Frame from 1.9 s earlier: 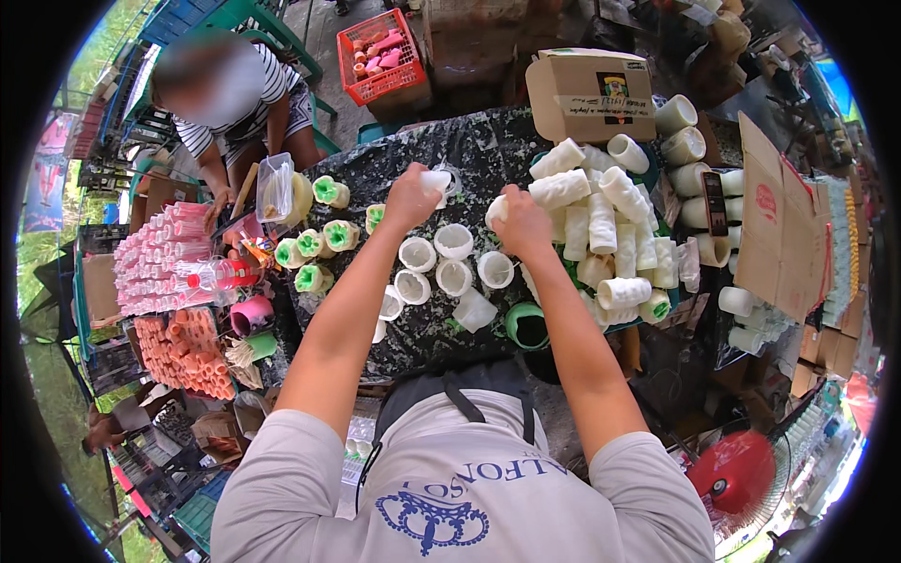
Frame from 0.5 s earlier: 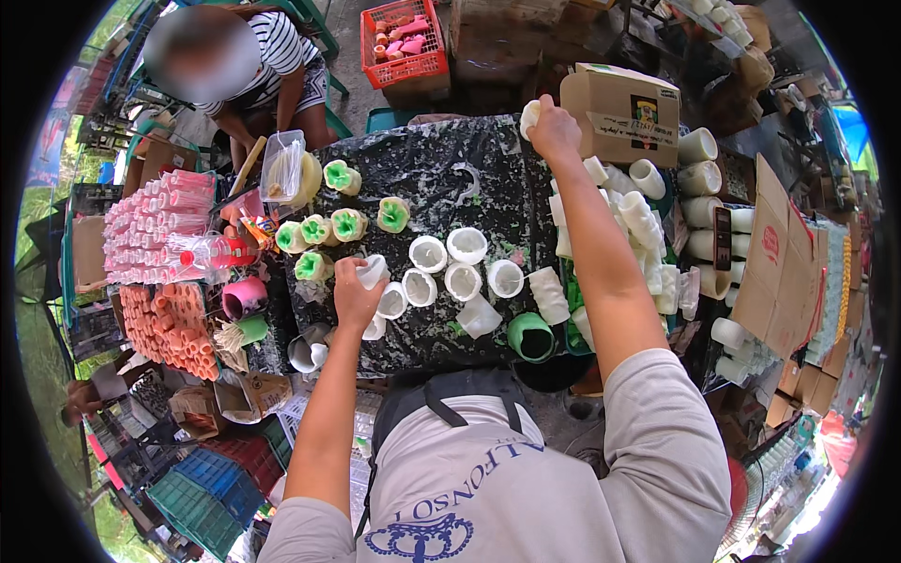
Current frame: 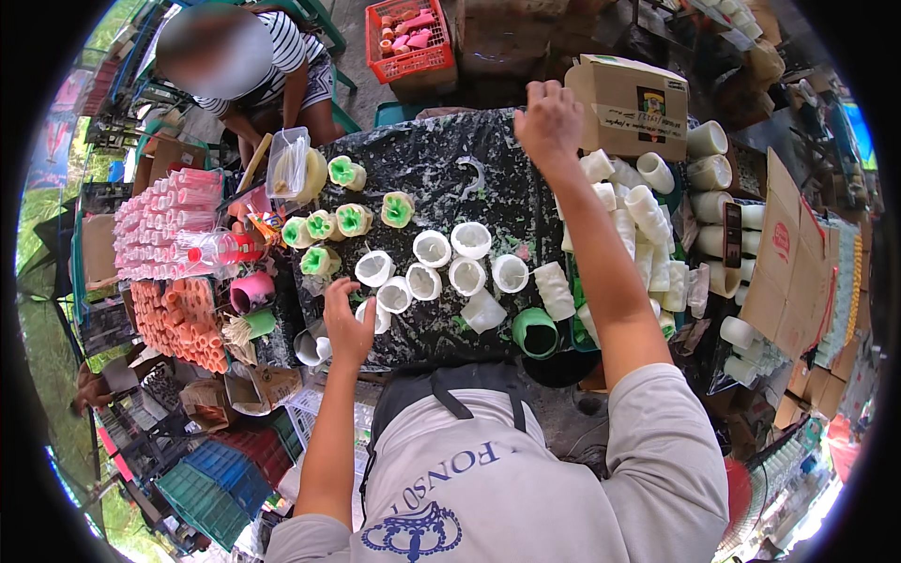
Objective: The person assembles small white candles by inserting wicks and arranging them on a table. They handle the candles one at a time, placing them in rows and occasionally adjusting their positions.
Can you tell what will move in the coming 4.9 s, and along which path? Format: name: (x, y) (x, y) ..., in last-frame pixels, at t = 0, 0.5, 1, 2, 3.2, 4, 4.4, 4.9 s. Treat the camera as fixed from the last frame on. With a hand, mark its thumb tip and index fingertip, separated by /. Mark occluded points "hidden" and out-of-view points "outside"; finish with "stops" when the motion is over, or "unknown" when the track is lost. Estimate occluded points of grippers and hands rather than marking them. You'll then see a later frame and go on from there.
tall cream candle shell: (529, 120) (547, 116) stops
small wax scrap: (472, 175) (470, 164) (471, 163) (473, 180) (568, 395) hidden hidden hidden
left hand: (373, 300)/(355, 287) (375, 359)/(368, 348) (376, 366)/(371, 357) (372, 368)/(367, 359) (467, 275)/(471, 260) (439, 307)/(455, 301) (447, 305)/(453, 297) (416, 316)/(418, 306)
right hand: (515, 115)/(531, 97) (468, 171)/(479, 155) (477, 170)/(485, 161) (472, 185)/(478, 171) (572, 396)/(579, 390) (420, 405)/(413, 367) (413, 403)/(410, 375) (603, 260)/(631, 244)

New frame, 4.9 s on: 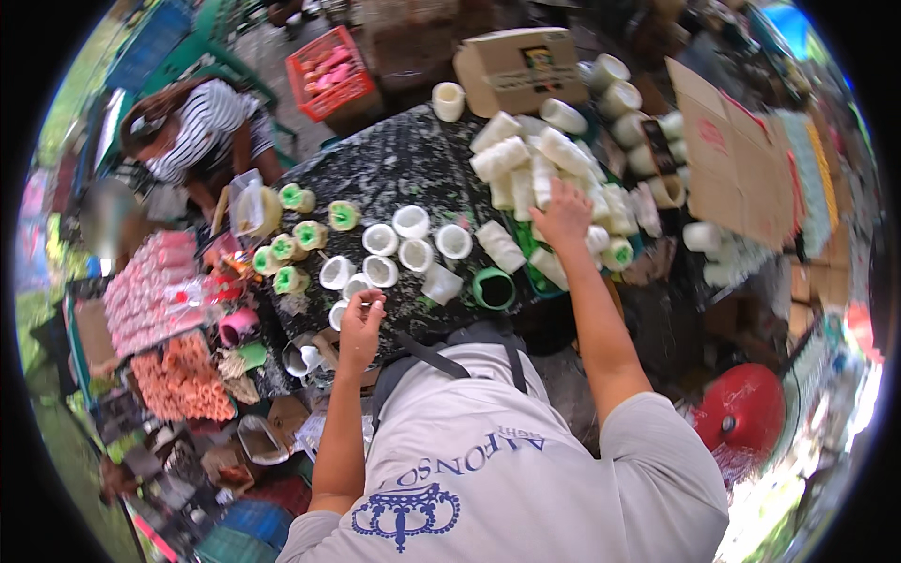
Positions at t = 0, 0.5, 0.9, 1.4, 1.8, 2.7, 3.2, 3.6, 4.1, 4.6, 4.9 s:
tall cream candle shell: (543, 180) (552, 174) (419, 190) (411, 119) stops
tall cream candle shell: (563, 152) (563, 152) (563, 152) (557, 154) (584, 149) (373, 127) (379, 132) stops
tall cream candle shell: hidden (535, 147) (535, 147) (535, 147) (535, 147) (542, 158) (557, 150) (483, 195) (348, 186) (356, 144) (348, 153)
left hand: (378, 303)/(379, 295) (401, 330)/(394, 321) (435, 209)/(417, 183) (427, 130)/(408, 116) (419, 140)/(390, 121) (397, 132)/(370, 123) (399, 149)/(371, 128) (472, 239)/(462, 186) (379, 185)/(359, 174) (374, 150)/(351, 140) (371, 155)/(350, 147)
right hand: (535, 207)/(555, 183) (560, 177)/(568, 163) (460, 189)/(468, 169) (565, 174)/(571, 145) (572, 170)/(575, 152) (555, 174)/(559, 152) (567, 162)/(576, 146) (492, 216)/(500, 197) (452, 186)/(454, 172) (518, 179)/(509, 147) (517, 172)/(515, 151)

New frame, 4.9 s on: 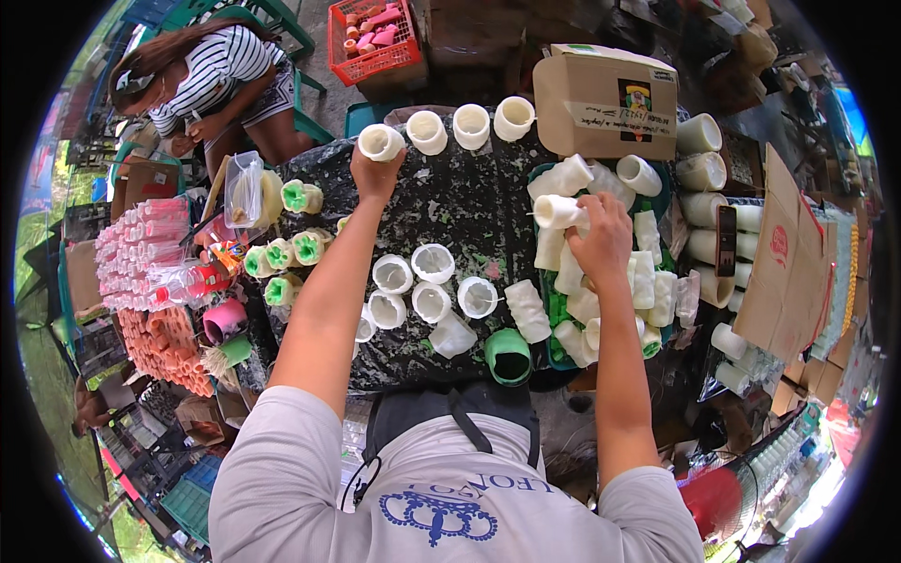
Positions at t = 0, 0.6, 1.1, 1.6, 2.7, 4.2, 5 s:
tall cream candle shell: (560, 213) (566, 229) (342, 189) (347, 151) stops
tall cream candle shell: (639, 175) (639, 175) (639, 175) (639, 175) (632, 179) (505, 171) (525, 163)
tall cream candle shell: (560, 177) (560, 177) (560, 177) (560, 177) (560, 177) (414, 195) (468, 171)
left hand: (407, 151)/(385, 135) (426, 210)/(393, 166) (379, 209)/(352, 176) (372, 161)/(340, 145) (556, 221)/(544, 182) (431, 212)/(406, 181) (482, 192)/(463, 156)
right hand: (576, 230)/(582, 206) (552, 245)/(573, 220) (441, 279)/(436, 257) (519, 277)/(518, 265) (630, 200)/(644, 169) (502, 193)/(518, 162) (510, 182)/(532, 156)

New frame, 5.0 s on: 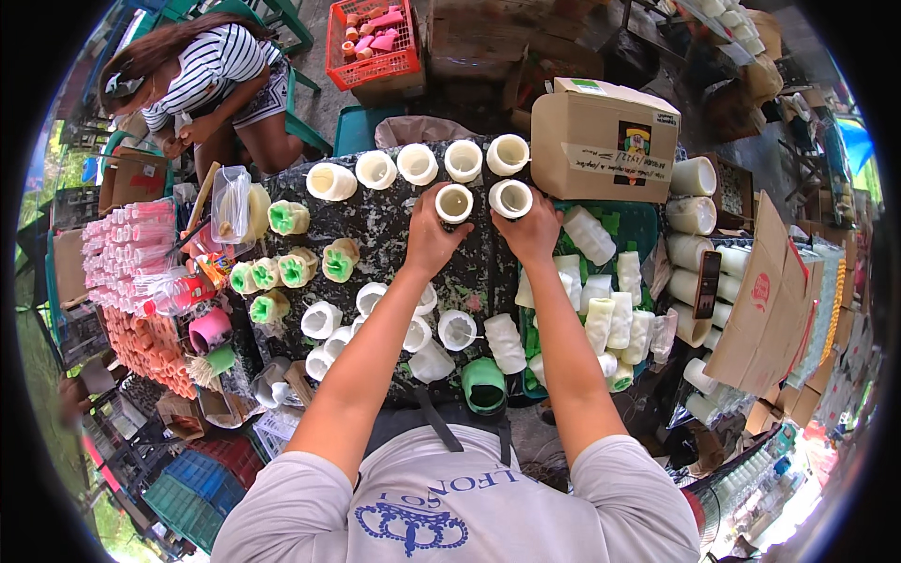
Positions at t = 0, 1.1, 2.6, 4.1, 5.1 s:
tall cream candle shell: (588, 235) (592, 238) (402, 195) (425, 209) (425, 209)
tall cream candle shell: (581, 373) (581, 373) (577, 366) (384, 206) (383, 216)
tall cream candle shell: hidden hidden hidden (579, 369) (304, 229)
left hand: (466, 223)/(449, 187) (470, 275)/(450, 233) (399, 229)/(369, 189) (403, 212)/(374, 194) (331, 241)/(309, 219)
right hand: (494, 212)/(519, 187) (589, 256)/(604, 238) (585, 377)/(589, 355) (578, 381)/(595, 365) (435, 348)/(448, 311)

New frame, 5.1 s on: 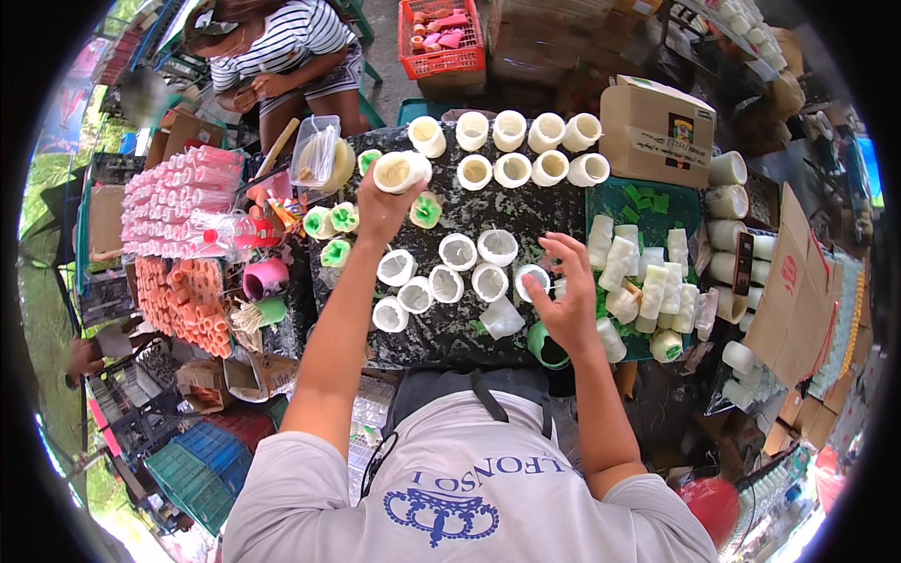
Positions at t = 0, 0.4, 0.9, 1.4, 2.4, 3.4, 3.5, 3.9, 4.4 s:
tall cream candle shell: (401, 172) (417, 163) (426, 170) stops
short white candle cup: (531, 283) (531, 283) (531, 283) (531, 283) (529, 281) (435, 343) (433, 341) (414, 341) (419, 338)
short white candle cup: (490, 281) (490, 281) (490, 281) (490, 281) (490, 281) (488, 275) (488, 273) (476, 318) (465, 320)
left hand: (427, 185)/(408, 163) (429, 175)/(412, 151) (474, 216)/(459, 188) (517, 278)/(535, 279) (473, 289)/(465, 253) (434, 329)/(436, 326) (430, 330)/(434, 325) (403, 336)/(411, 328) (419, 339)/(417, 327)
right hand: (528, 279)/(545, 243) (597, 311)/(612, 292) (578, 305)/(601, 272) (543, 308)/(559, 279) (536, 296)/(537, 264) (489, 297)/(494, 281) (489, 295)/(494, 284) (496, 304)/(471, 297) (458, 338)/(465, 327)

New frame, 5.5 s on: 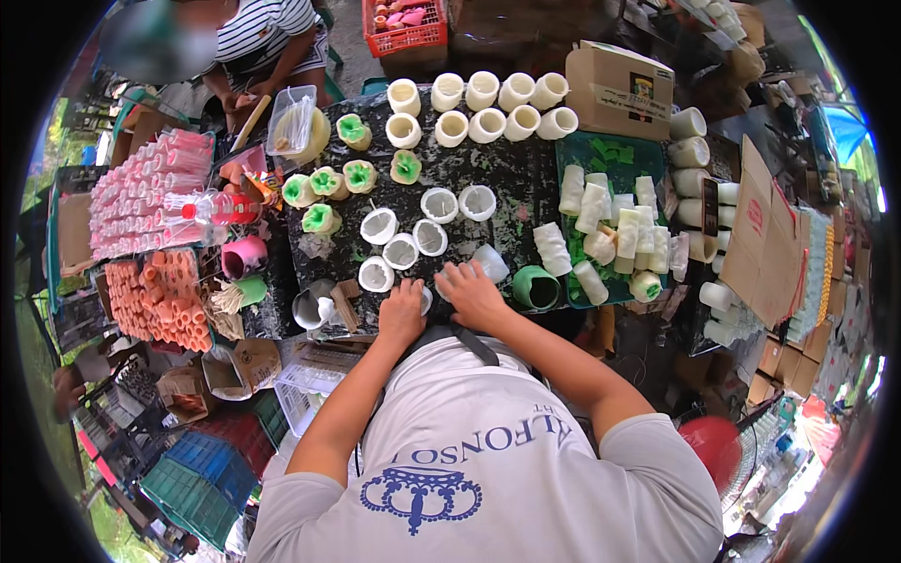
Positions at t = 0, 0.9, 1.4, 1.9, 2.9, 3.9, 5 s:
short white candle cup: (421, 298) (437, 281) (421, 293) (421, 297) (421, 297) hidden hidden
tall cream candle shell: (552, 249) (552, 249) (548, 245) (528, 223) (549, 155) (558, 158) (558, 158)
slim cream candle shell: (590, 283) (590, 283) (590, 283) (590, 283) (590, 283) (599, 226) (506, 233)
left hand: (423, 317)/(419, 283) (435, 296)/(435, 261) (428, 313)/(423, 274) (478, 223)/(491, 181) (476, 242)/(481, 215) (552, 252)/(569, 219) (497, 212)/(515, 218)
right hand: (450, 307)/(441, 275) (460, 286)/(454, 255) (538, 246)/(558, 237) (524, 242)/(547, 219) (534, 165)/(556, 152) (600, 234)/(614, 232) (513, 254)/(529, 212)

